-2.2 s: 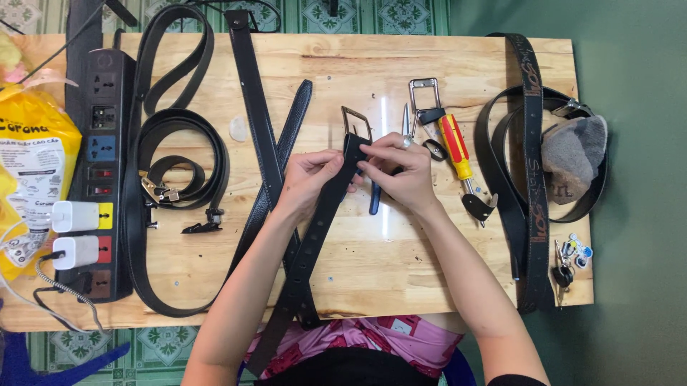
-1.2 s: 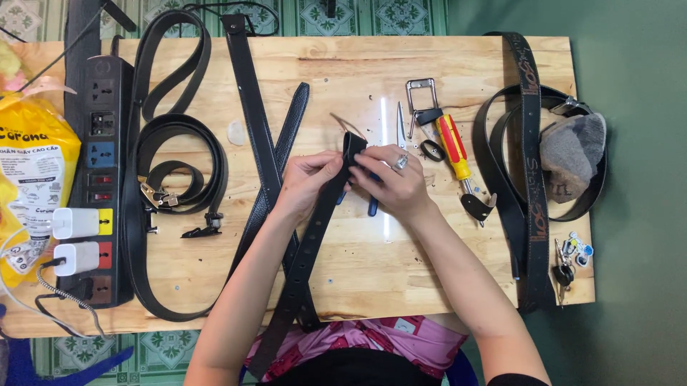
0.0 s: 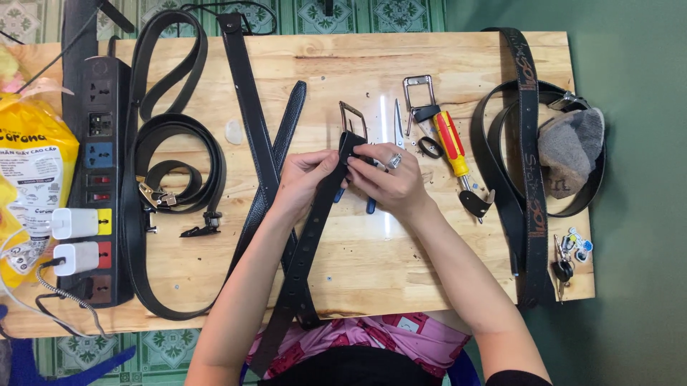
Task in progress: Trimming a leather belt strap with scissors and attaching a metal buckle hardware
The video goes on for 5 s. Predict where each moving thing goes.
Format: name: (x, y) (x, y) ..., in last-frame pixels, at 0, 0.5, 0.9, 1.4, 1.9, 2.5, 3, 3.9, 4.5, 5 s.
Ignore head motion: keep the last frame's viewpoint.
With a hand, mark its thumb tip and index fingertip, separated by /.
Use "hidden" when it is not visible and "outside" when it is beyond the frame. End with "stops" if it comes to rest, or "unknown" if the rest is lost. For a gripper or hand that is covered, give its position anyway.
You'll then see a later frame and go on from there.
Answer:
metal buckle with black leather tab: (352, 125) (353, 126) (354, 126) (344, 122) (360, 135) (365, 134) (367, 132) (348, 137) (341, 137) (328, 129)
black-handled scissors: (399, 133) (399, 133) (399, 133) (399, 133) (399, 133) (399, 133) (399, 133) (399, 133) (392, 136) (370, 170)
left hand: (341, 157)/(348, 154) (347, 160)/(346, 154) (348, 157)/(347, 153) (337, 152)/(338, 149) (346, 163)/(347, 161) (346, 164)/(340, 149) (332, 151)/(331, 140) (333, 149)/(340, 155) (343, 162)/(340, 152) (337, 154)/(329, 140)
right hand: (347, 162)/(349, 164) (350, 161)/(349, 161) (356, 162)/(350, 164) (382, 141)/(374, 144) (363, 150)/(358, 137) (375, 149)/(375, 132) (381, 143)/(368, 143) (353, 161)/(348, 169) (389, 141)/(379, 144) (421, 136)/(416, 124)

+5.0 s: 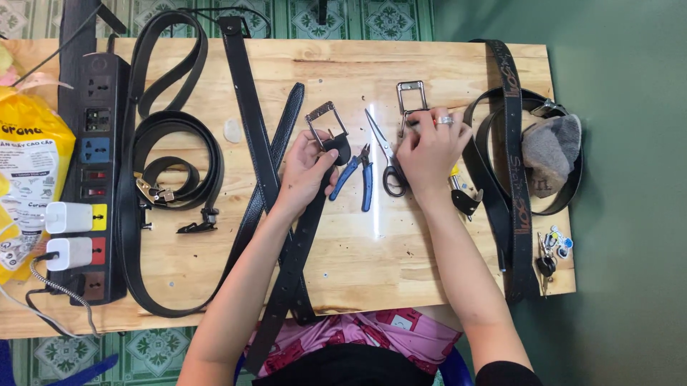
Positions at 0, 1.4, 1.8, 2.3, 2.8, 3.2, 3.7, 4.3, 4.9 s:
metal buckle with black leather tab: (327, 128) (324, 132) (320, 139) (319, 146) (318, 144) (320, 144) (317, 145) (327, 148) (334, 147)
small black leather keeper loop: hidden (370, 159) (362, 164) (364, 158) (355, 160) stops
left hand: (336, 152)/(328, 138) (338, 151)/(327, 141) (339, 160)/(324, 151) (341, 160)/(322, 155) (341, 156)/(324, 151) (343, 161)/(325, 153) (342, 157)/(323, 154) (348, 162)/(337, 147) (353, 170)/(333, 127)
right hand: (416, 136)/(411, 124) (376, 151)/(375, 150) (371, 153)/(367, 150) (363, 160)/(363, 150) (356, 171)/(368, 150) (354, 169)/(360, 156) (353, 168)/(354, 149) (354, 161)/(357, 157) (353, 161)/(360, 158)

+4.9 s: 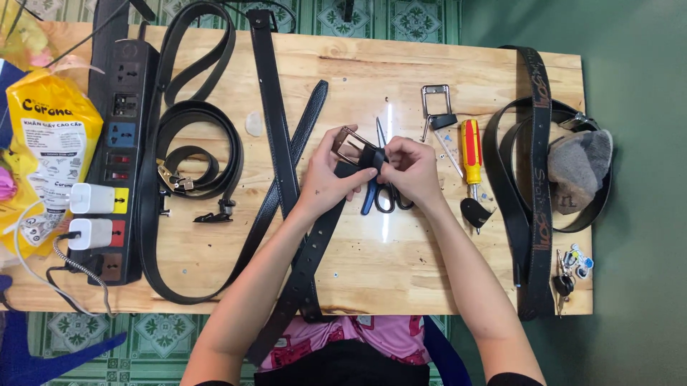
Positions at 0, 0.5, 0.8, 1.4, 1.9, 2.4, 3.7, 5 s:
black leather belt strap with punched holes: (307, 261) (307, 260) (312, 255) (321, 256) (333, 257) (335, 257) (316, 262) (328, 257)
metal buckle with black leather tab: (355, 148) (355, 148) (354, 145) (369, 144) (391, 128) (393, 133) (410, 120) (397, 133)
small black leather keeper loop: (377, 158) (377, 158) (373, 152) (380, 159) (393, 147) (393, 155) (409, 136) (384, 146)
left hand: (373, 172)/(356, 128) (378, 180)/(344, 118) (374, 172)/(326, 110) (377, 170)/(340, 110) (354, 176)/(346, 123) (379, 177)/(357, 126) (365, 169)/(363, 143) (383, 169)/(361, 141)
right hand: (373, 163)/(380, 161) (373, 160)/(377, 160) (375, 161)/(380, 160) (380, 165)/(382, 135) (391, 158)/(391, 135) (388, 167)/(393, 142) (407, 149)/(413, 128) (389, 164)/(390, 136)

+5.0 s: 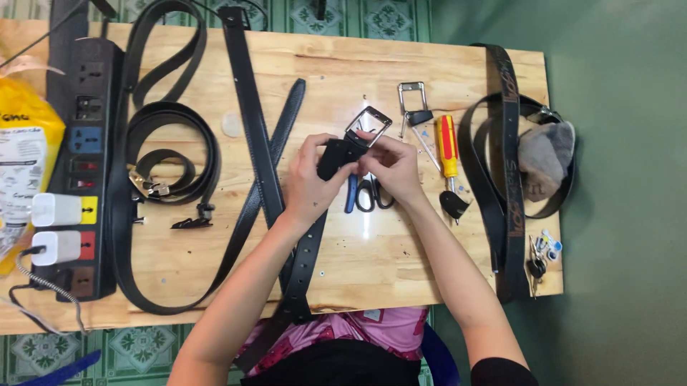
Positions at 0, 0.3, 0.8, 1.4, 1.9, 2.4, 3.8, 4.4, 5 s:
small black leather keeper loop: (355, 142) (358, 142) (361, 142) (362, 141) (375, 130) (363, 138) (354, 143) (361, 146) (361, 144)
left hand: (354, 164)/(331, 137) (351, 158)/(338, 139) (356, 159)/(348, 144) (358, 158)/(347, 137) (351, 163)/(357, 153) (354, 163)/(349, 145) (345, 158)/(346, 145) (353, 161)/(352, 146) (360, 164)/(357, 150)
right hand: (361, 159)/(360, 132) (365, 161)/(361, 133) (364, 161)/(361, 135) (366, 156)/(366, 132) (372, 144)/(376, 124) (366, 150)/(366, 128) (355, 160)/(356, 132) (357, 159)/(363, 130) (360, 157)/(363, 131)

